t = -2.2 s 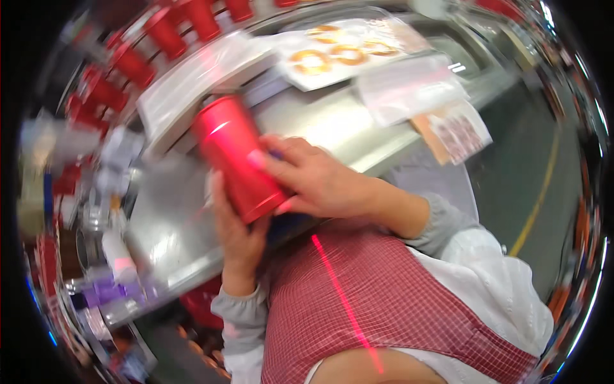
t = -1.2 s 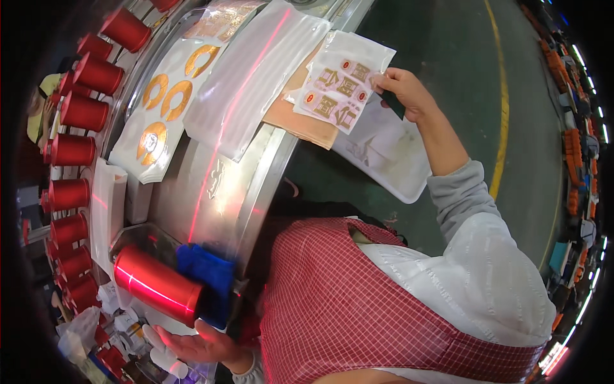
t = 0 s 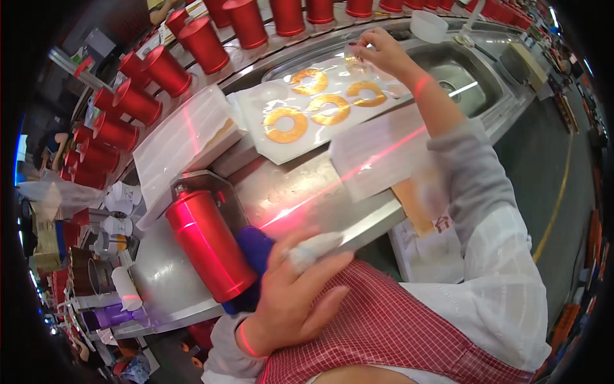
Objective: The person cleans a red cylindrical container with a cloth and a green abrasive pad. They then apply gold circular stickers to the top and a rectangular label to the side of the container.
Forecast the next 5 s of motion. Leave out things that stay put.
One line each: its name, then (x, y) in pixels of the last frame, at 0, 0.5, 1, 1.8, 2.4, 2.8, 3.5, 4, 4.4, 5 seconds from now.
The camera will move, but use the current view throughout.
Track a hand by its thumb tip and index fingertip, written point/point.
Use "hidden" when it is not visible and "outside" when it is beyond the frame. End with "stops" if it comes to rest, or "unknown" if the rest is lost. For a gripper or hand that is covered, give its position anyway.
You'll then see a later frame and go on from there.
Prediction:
red cylindrical bottle: (209, 245) (218, 250) (215, 246) (220, 246) (219, 246) (215, 248) (219, 244) (218, 247) (218, 261) (215, 271)
green scraper pad: hidden hidden hidden (220, 194) (220, 206) (220, 207) (224, 202) (232, 222) (240, 240) (238, 257)
gold character decal: (356, 61) (338, 46) (203, 228) (214, 233) (214, 236) (212, 239) (217, 236) (210, 241) (217, 256) (219, 277)
left hand: (335, 284)/(336, 248) (261, 305)/(198, 255) (245, 296)/(192, 247) (199, 252)/(186, 218) (203, 250)/(185, 216) (190, 252)/(185, 216) (200, 248)/(184, 214) (173, 249)/(184, 214) (187, 284)/(176, 227) (204, 307)/(171, 240)
right hand: (352, 54)/(360, 53) (333, 45)/(337, 39) (201, 225)/(204, 214) (204, 209)/(209, 194) (207, 229)/(203, 190) (206, 233)/(204, 190) (210, 226)/(206, 190) (212, 236)/(224, 189) (230, 266)/(224, 195) (236, 291)/(217, 208)

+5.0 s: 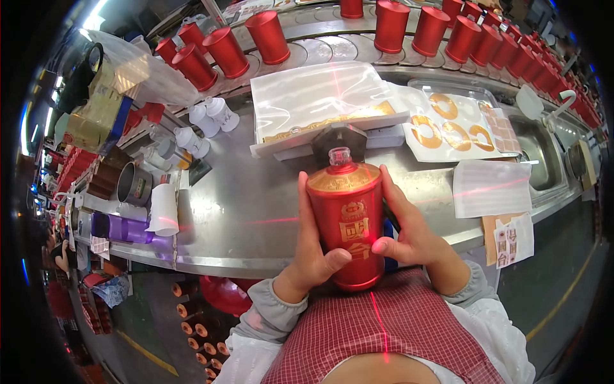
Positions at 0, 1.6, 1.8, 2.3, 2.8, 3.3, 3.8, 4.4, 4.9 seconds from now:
red cylindrical bottle: (349, 224) (346, 201) (347, 202) (347, 201) (349, 202) (347, 202) (352, 196) (347, 201) (348, 202)
green scraper pad: (390, 217) (378, 185) (378, 186) (380, 184) (379, 216) (354, 206) (417, 171) (337, 175) hidden
gold character decal: (354, 230) (344, 186) (345, 187) (346, 184) (348, 190) (346, 183) (351, 179) (347, 197) (347, 189)
left hand: (349, 254)/(302, 174) (339, 191)/(315, 156) (343, 192)/(316, 156) (345, 197)/(313, 160) (335, 195)/(330, 146) (314, 221)/(297, 172) (374, 246)/(382, 205) (313, 230)/(299, 188) (342, 191)/(343, 155)
right hand: (371, 250)/(384, 166) (359, 191)/(372, 145) (356, 198)/(372, 145) (360, 205)/(370, 145) (382, 218)/(378, 203) (362, 191)/(359, 177) (418, 162)/(422, 151) (351, 196)/(349, 182) (411, 94)/(397, 79)

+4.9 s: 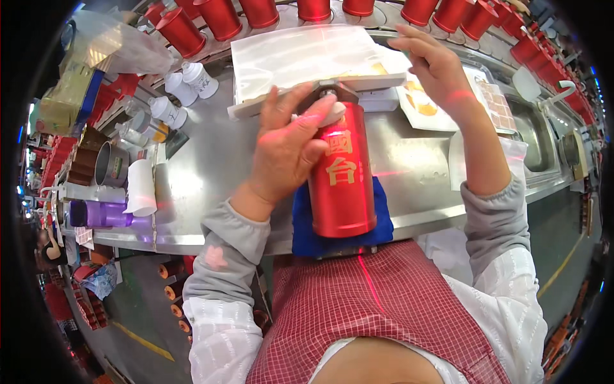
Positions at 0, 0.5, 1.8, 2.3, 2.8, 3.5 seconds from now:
long gold label strip: (315, 98) (313, 107) (522, 155) (533, 132) (471, 38) (382, 191)
left hand: (334, 156)/(334, 116) (265, 139)/(261, 125) (240, 149)/(219, 125) (244, 149)/(228, 127) (424, 74)/(413, 29) (311, 200)/(311, 208)
right hand: (409, 57)/(395, 41) (379, 81)/(401, 75) (534, 149)/(536, 152) (541, 114)/(543, 117) unknown

